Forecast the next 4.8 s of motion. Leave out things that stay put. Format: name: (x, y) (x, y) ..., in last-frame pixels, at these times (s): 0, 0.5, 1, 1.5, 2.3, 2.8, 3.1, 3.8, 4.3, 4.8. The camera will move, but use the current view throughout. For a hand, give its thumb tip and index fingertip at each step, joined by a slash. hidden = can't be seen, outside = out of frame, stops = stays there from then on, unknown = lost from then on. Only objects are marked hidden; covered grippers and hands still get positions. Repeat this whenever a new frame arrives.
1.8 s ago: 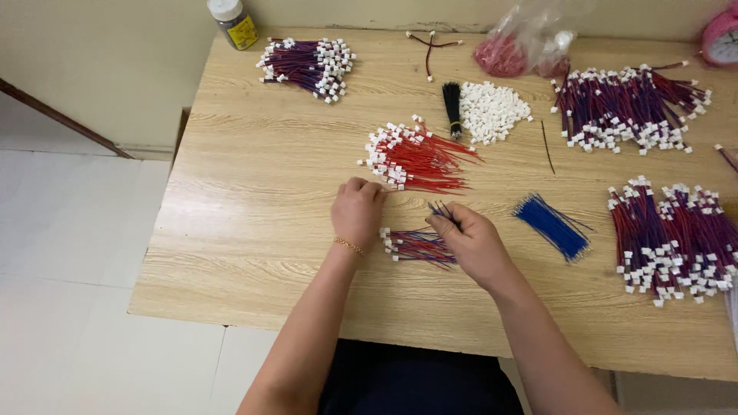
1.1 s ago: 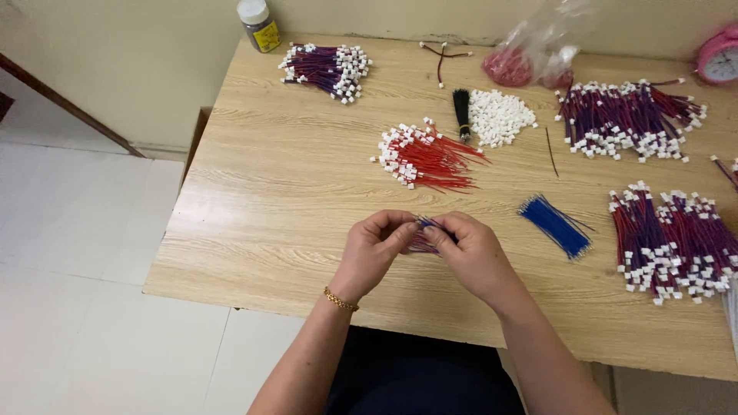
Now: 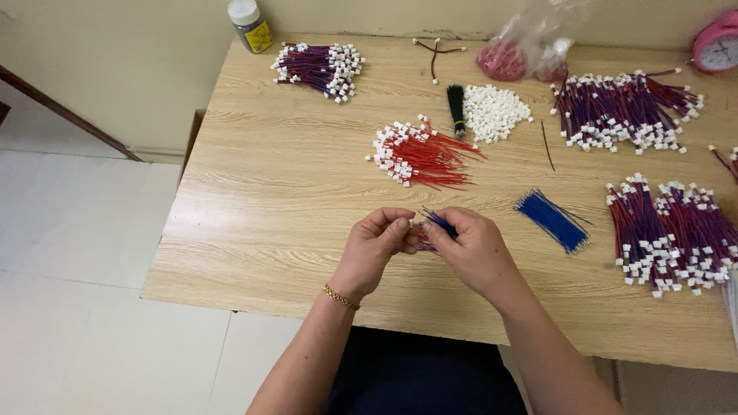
small bunch of blue wires: (442, 224) (441, 224) (436, 224) (438, 217) (427, 200) (472, 161) (451, 182) (444, 198) (452, 206) (445, 210)
red wire with white connector: (419, 224) (419, 223) (419, 221) (421, 218) (417, 204) hidden hidden hidden hidden hidden
red wire with white connector: hidden hidden hidden hidden hidden (416, 176) (422, 179) (426, 197) (423, 207) (420, 210)
left hand: (406, 220)/(413, 215) (405, 219)/(412, 217) (408, 220)/(413, 218) (410, 218)/(414, 215) (411, 208)/(416, 207) (400, 178)/(399, 168) (400, 179)/(399, 174) (417, 200)/(416, 195) (407, 210)/(412, 203) (406, 215)/(408, 202)
right hand: (428, 226)/(427, 226) (429, 229)/(428, 233) (424, 226)/(430, 231) (427, 218)/(430, 224) (420, 201)/(425, 208) (465, 160)/(458, 173) (445, 180)/(440, 178) (432, 205)/(429, 199) (432, 209)/(433, 203) (429, 212)/(430, 205)

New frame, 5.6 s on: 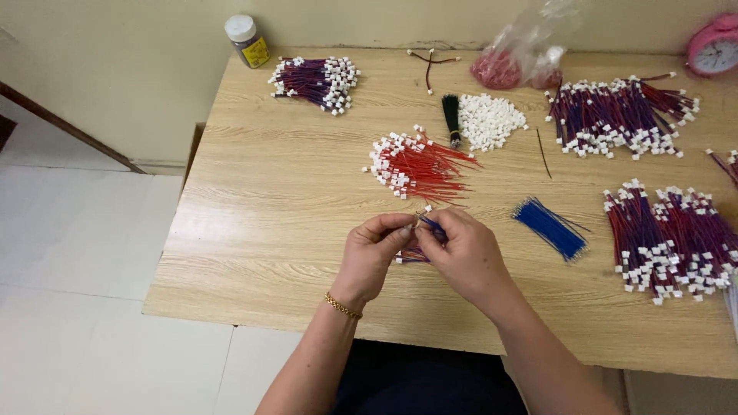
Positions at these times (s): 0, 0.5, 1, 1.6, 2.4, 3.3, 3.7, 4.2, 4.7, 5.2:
small bunch of blue wires: (435, 227) (484, 192) (460, 197) (437, 209) (444, 227) (442, 232) (439, 228) (434, 228) (424, 224) (467, 188)
red wire with white connector: (422, 212) (422, 212) (431, 199) (423, 203) (427, 227) (419, 230) (418, 227) (419, 225) (414, 222) hidden
left hand: (409, 232)/(411, 220) (393, 233)/(396, 223) (429, 204)/(423, 201) (417, 215)/(419, 205) (412, 225)/(413, 223) (408, 231)/(405, 216) (408, 231)/(405, 215) (409, 230)/(404, 218) (407, 232)/(407, 220) (413, 173)/(415, 166)
right hand: (417, 229)/(423, 227) (473, 195)/(463, 201) (457, 200)/(454, 204) (438, 213)/(431, 212) (434, 229)/(430, 231) (427, 234)/(427, 233) (426, 228)/(430, 231) (420, 230)/(424, 232) (420, 228)/(422, 233) (468, 190)/(464, 197)

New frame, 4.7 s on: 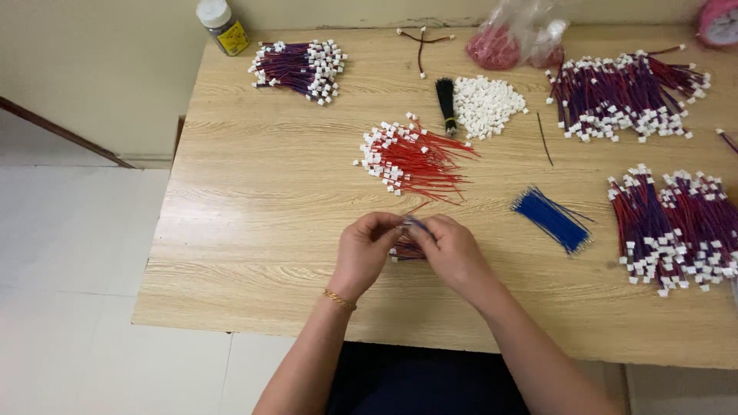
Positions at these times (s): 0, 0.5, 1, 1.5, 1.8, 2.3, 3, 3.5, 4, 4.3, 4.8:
small bunch of blue wires: (420, 226) (465, 186) (476, 184) (469, 188) (450, 211) (441, 227) (438, 227) (431, 227) (424, 221) (469, 182) (453, 197)
red wire with white connector: hidden hidden hidden (439, 158) (425, 203) (412, 228) (418, 230) (414, 227) (413, 224) (448, 231) (514, 244)
left hand: (402, 233)/(402, 220) (407, 169)/(409, 162) (418, 151)/(422, 153) (424, 167)/(428, 157) (418, 210)/(418, 200) (397, 219)/(400, 212) (403, 225)/(405, 216) (401, 224)/(404, 216) (403, 226)/(405, 218) (390, 214)/(388, 209) (400, 195)/(397, 191)
right hand: (415, 231)/(417, 235) (466, 188)/(462, 195) (468, 187)/(461, 192) (455, 194)/(453, 192) (434, 212)/(434, 211) (426, 226)/(425, 222) (424, 229)/(429, 230) (416, 228)/(420, 228) (413, 225)/(416, 224) (462, 187)/(456, 187) (449, 198)/(447, 194)

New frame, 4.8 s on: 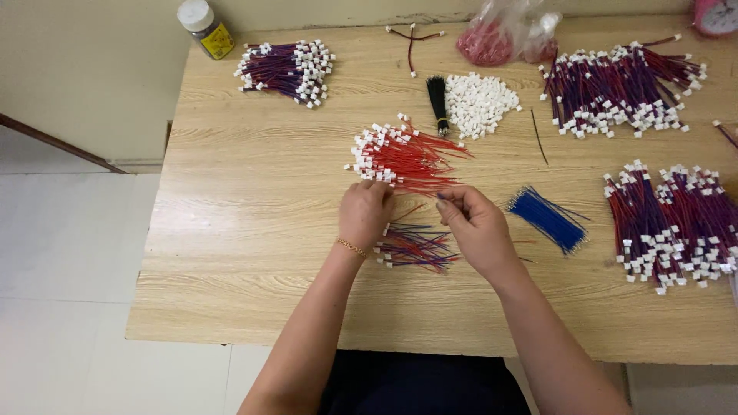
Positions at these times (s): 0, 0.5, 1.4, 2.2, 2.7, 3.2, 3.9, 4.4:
small bunch of blue wires: (445, 202) (424, 226) (435, 237) (429, 238) hidden hidden hidden hidden
red wire with white connector: (517, 243) (517, 243) (517, 243) (517, 243) (517, 243) (445, 218) hidden hidden
red wire with white connector: (401, 190) (413, 223) (408, 232) (409, 233) (409, 229) hidden hidden hidden
red wire with white connector: hidden hidden hidden hidden hidden hidden (380, 186) (396, 209)
left hand: (393, 198)/(390, 194) (403, 226)/(403, 214) (394, 233)/(396, 217) (402, 237)/(403, 226) (385, 240)/(389, 230) (377, 206)/(378, 196) (373, 188)/(372, 180) (375, 226)/(368, 209)
right hand: (441, 203)/(439, 199) (417, 227)/(412, 224) (414, 240)/(418, 233) (409, 236)/(414, 235) (503, 227)/(502, 222) (449, 224)/(456, 218) (398, 227)/(403, 226) (405, 230)/(407, 229)

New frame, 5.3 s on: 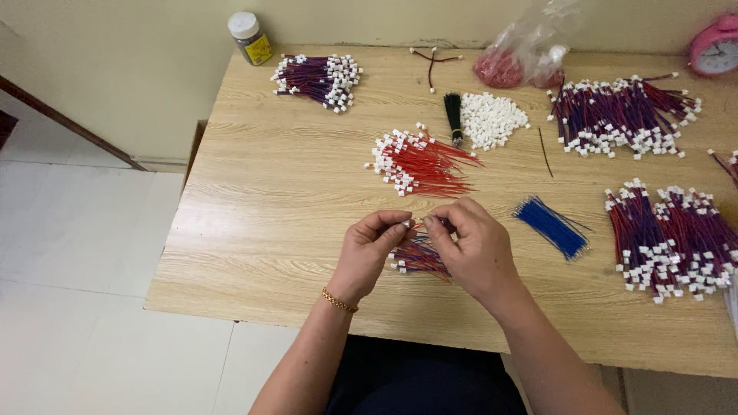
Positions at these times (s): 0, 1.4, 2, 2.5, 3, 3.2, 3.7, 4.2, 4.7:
red wire with white connector: hidden hidden hidden hidden (418, 187) (418, 186) (403, 182) (418, 212) (420, 217)
left hand: (403, 227)/(408, 217) (404, 228)/(407, 217) (407, 229)/(411, 219) (393, 201)/(394, 194) (400, 188)/(398, 181) (401, 191)/(398, 185) (392, 195)/(392, 187) (401, 210)/(409, 204) (401, 214)/(410, 209)
right hand: (431, 219)/(431, 219) (421, 223)/(429, 225) (416, 223)/(420, 225) (508, 223)/(503, 289) (508, 233)/(488, 273) (486, 227)/(467, 251) (432, 214)/(428, 205) (425, 216)/(428, 216) (426, 215)/(428, 218)

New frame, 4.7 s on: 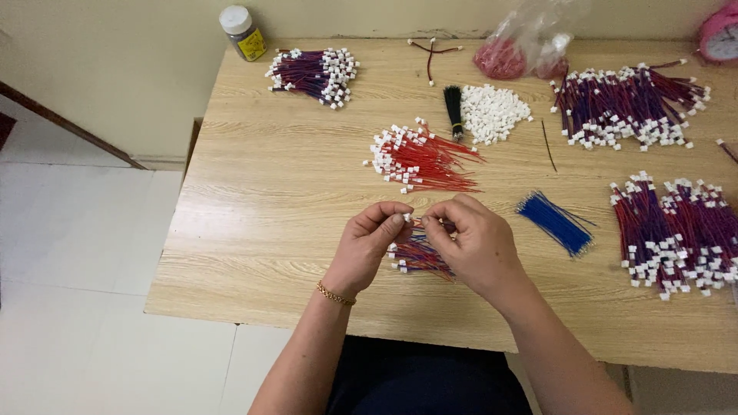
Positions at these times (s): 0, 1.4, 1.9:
left hand: (400, 216)/(409, 210) (407, 224)/(411, 217) (391, 228)/(393, 220)
right hand: (425, 219)/(427, 221) (448, 215)/(452, 207) (535, 212)/(547, 204)

